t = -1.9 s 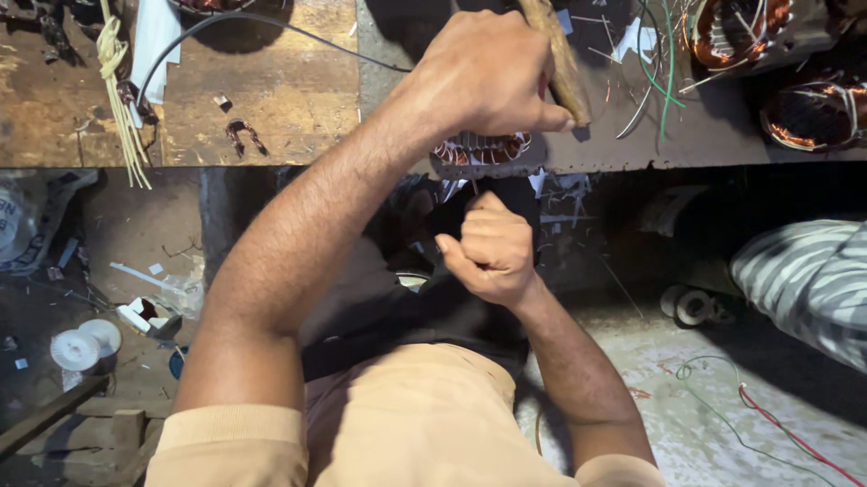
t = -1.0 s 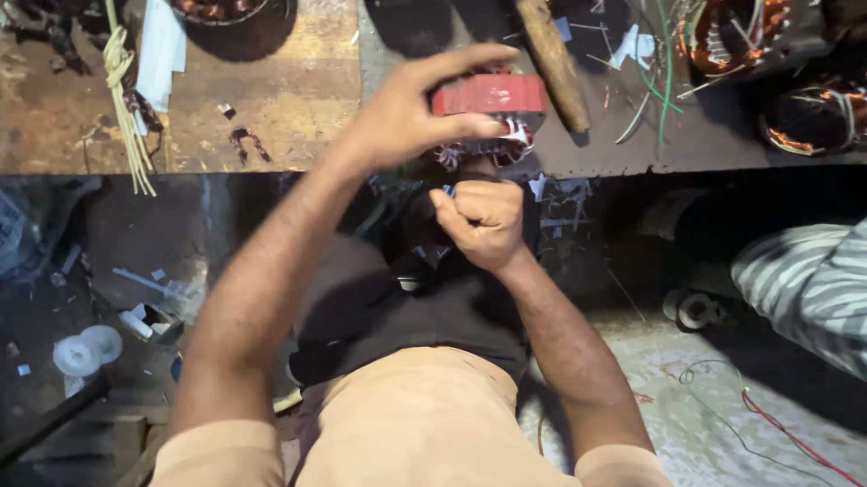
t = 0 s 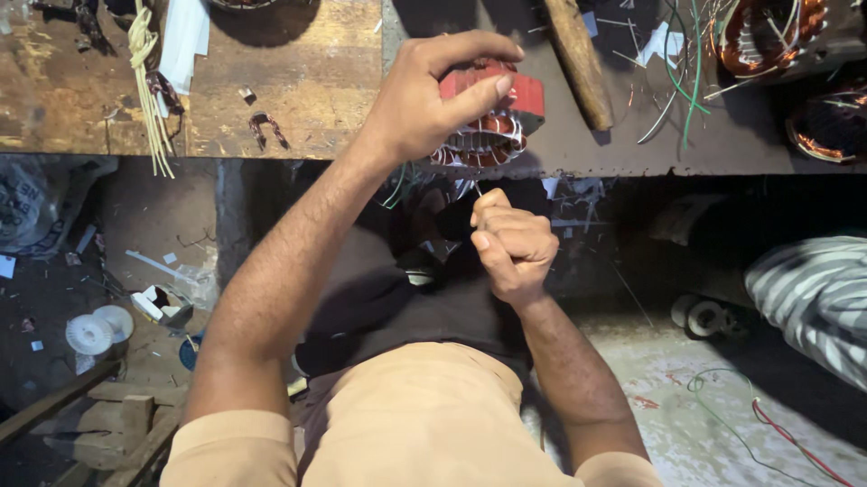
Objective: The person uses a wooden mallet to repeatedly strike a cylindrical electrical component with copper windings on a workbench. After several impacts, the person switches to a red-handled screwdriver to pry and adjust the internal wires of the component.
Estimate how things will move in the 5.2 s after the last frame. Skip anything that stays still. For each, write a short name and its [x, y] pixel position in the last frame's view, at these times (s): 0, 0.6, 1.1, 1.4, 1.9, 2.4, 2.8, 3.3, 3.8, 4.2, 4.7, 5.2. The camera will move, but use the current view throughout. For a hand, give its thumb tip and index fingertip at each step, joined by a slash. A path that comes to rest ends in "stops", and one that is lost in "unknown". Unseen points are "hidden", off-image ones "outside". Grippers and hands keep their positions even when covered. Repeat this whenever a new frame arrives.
red stator with copper windings: [485, 114] [491, 118] [505, 117] [503, 124] [501, 121] [504, 123] [514, 130] [512, 130] [518, 134] [527, 130] stops
thin screwdriver: [478, 192] [483, 193] [487, 194] [493, 202] [499, 192] [481, 195] [489, 194] [499, 193] [490, 191] [494, 193] [500, 195] [506, 191]
left hand: [500, 85]/[513, 53] [509, 97]/[517, 72] [537, 95]/[539, 69] [530, 97]/[533, 72] [524, 93]/[529, 70] [529, 101]/[535, 74] [532, 112]/[539, 87] [541, 109]/[542, 87] [550, 114]/[546, 92] [558, 117]/[553, 92] [574, 107]/[557, 97] [563, 107]/[558, 89]
right hand: [472, 233]/[497, 261] [422, 214]/[459, 243] [471, 245]/[505, 270] [487, 250]/[510, 278] [549, 224]/[539, 262] [447, 244]/[490, 269] [425, 211]/[466, 244] [469, 250]/[506, 277] [449, 230]/[487, 259] [437, 206]/[474, 236] [461, 247]/[503, 276] [442, 205]/[481, 235]

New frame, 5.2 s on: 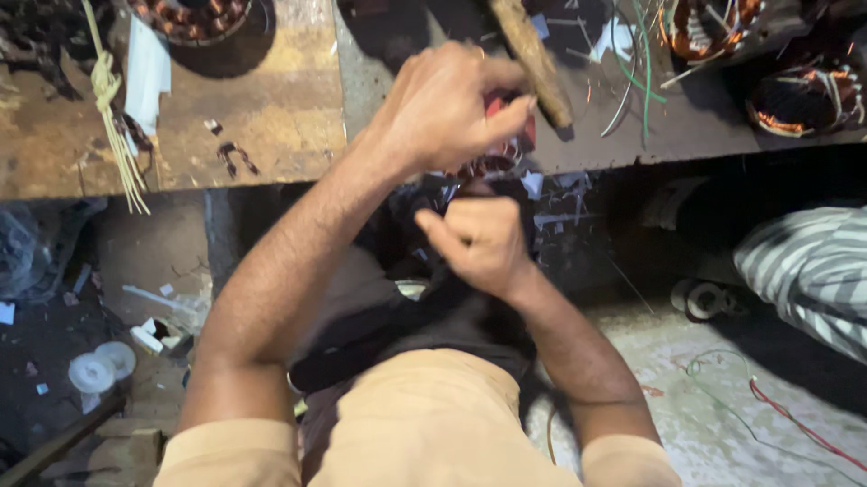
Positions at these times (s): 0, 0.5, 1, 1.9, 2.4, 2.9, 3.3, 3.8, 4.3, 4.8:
red stator with copper windings: [499, 137] [503, 141] [507, 130] [491, 155] stops
thin screwdriver: [484, 198] [489, 194] [485, 197] [478, 204] [469, 200] [465, 201] [478, 199] [482, 203] [487, 206] [486, 198]
left hand: [530, 113]/[525, 96] [538, 117]/[532, 101] [539, 120]/[535, 102] [541, 158]/[505, 125] [538, 152]/[500, 123] [540, 151]/[503, 121] [537, 154]/[501, 124] [539, 152]/[500, 127] [541, 161]/[501, 127] [544, 160]/[503, 131]
right hand: [424, 216]/[464, 243] [459, 249]/[503, 274] [433, 237]/[480, 261] [445, 253]/[484, 278] [440, 237]/[475, 264] [433, 235]/[471, 263] [452, 250]/[492, 275] [433, 216]/[468, 241] [446, 260]/[490, 282] [452, 253]/[497, 275]

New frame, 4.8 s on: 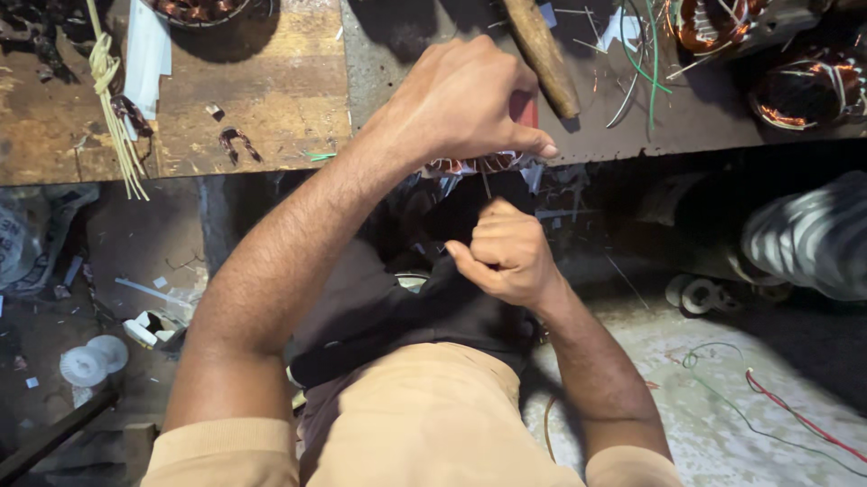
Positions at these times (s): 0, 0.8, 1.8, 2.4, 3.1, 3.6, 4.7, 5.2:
red stator with copper windings: [490, 142] [494, 139] [486, 136] [493, 129] [495, 128] [500, 131] [496, 137] [508, 151]
left hand: [547, 152]/[506, 121] [545, 147]/[510, 119] [547, 90]/[528, 82] [546, 94]/[531, 91] [552, 88]/[536, 72] [557, 95]/[544, 84] [565, 106]/[533, 92] [571, 115]/[539, 95]
right hand: [452, 245]/[498, 268] [428, 215]/[465, 235] [445, 244]/[489, 270] [426, 202]/[464, 235] [449, 236]/[491, 263] [431, 199]/[469, 227] [468, 240]/[505, 266] [429, 210]/[469, 239]

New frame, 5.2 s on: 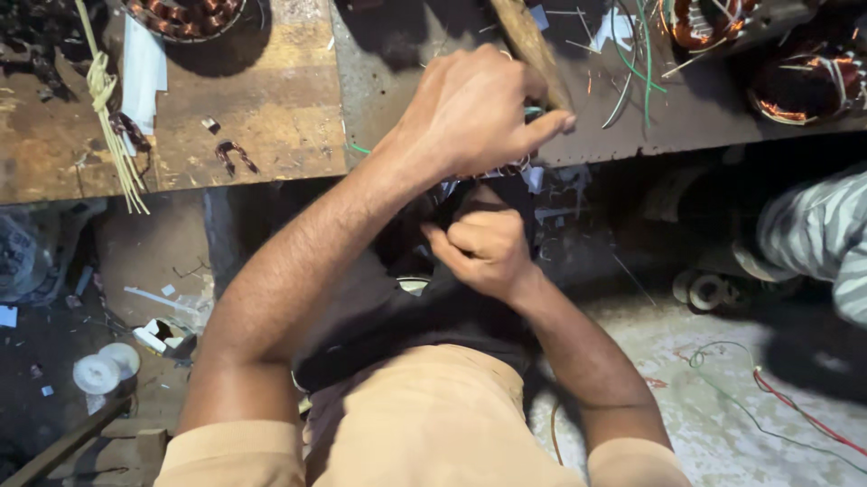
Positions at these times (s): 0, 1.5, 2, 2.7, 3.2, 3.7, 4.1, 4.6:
red stator with copper windings: [504, 156] [492, 151] [499, 165] [491, 146] stops
thin screwdriver: hidden [489, 192] [482, 196] [472, 200] [483, 190] [491, 191] [495, 190] [482, 206]
left hand: [565, 119]/[533, 99] [572, 117]/[527, 103] [573, 124]/[529, 110] [553, 142]/[520, 102] [549, 131]/[523, 102] stops
right hand: [427, 216]/[468, 244] [502, 230]/[510, 267] [446, 209]/[481, 237] [442, 243]/[482, 269] [472, 239]/[503, 264] [487, 239]/[516, 266] [523, 221]/[540, 252] [442, 194]/[472, 225]

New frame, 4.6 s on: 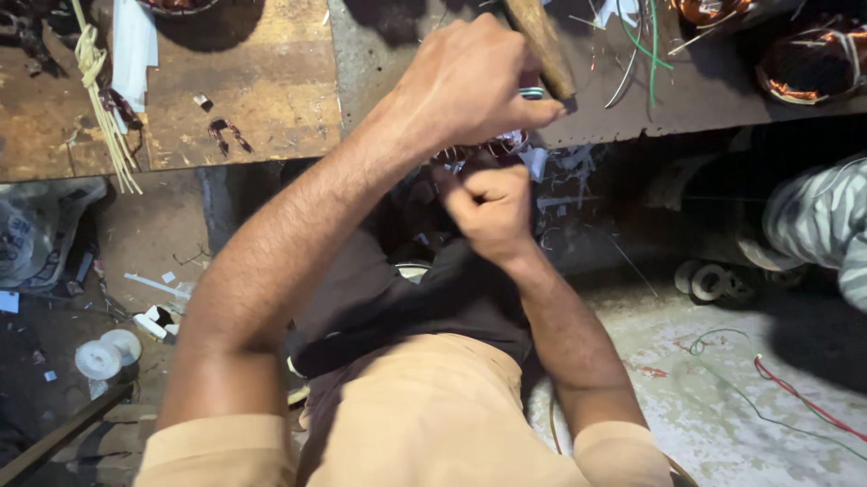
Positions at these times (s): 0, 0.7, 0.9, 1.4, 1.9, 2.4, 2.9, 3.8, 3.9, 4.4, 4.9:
red stator with copper windings: [493, 133] [479, 125] [450, 104] [443, 110] [455, 112] [433, 108] [432, 109] [443, 110] [443, 110] [447, 111] [459, 111]
thin screwdriver: [479, 196] [460, 220] [458, 215] [454, 203] [450, 189] [430, 183] [440, 185] [441, 184] [441, 184] [442, 184] hidden
left hand: [549, 120]/[522, 92] [499, 45]/[497, 62] [486, 55]/[464, 43] [446, 23]/[453, 34] [490, 84]/[468, 61] [454, 73]/[453, 52] [453, 74]/[453, 55] [462, 89]/[465, 65] [462, 86]/[467, 62] [470, 86]/[469, 66] [479, 97]/[476, 73]
right hand: [438, 184]/[469, 216] [458, 306]/[484, 310] [536, 320]/[543, 340] [523, 178]/[510, 225] [440, 261]/[478, 274] [449, 222]/[466, 252] [475, 207]/[482, 248] [386, 189]/[427, 217] [395, 207]/[436, 234] [428, 227]/[462, 250] [394, 184]/[430, 214]

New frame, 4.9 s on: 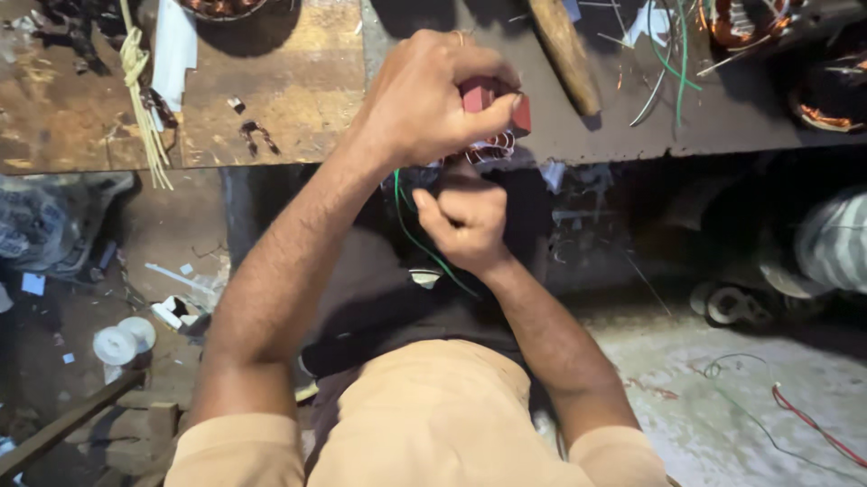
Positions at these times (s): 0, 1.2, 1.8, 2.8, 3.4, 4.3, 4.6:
red stator with copper windings: [488, 122] [495, 122] [488, 130] [483, 161] [488, 146] [482, 140] [493, 143]
left hand: [509, 109]/[506, 84] [522, 108]/[510, 92] [521, 105]/[505, 91] [531, 127]/[506, 111] [542, 128]/[508, 115] [537, 124]/[501, 117] [539, 126]/[509, 113]
right hand: [419, 191]/[453, 222] [425, 198]/[459, 228] [481, 233]/[506, 262] [422, 203]/[454, 233] [461, 238]/[490, 264] [479, 228]/[500, 259] [451, 192]/[476, 228]

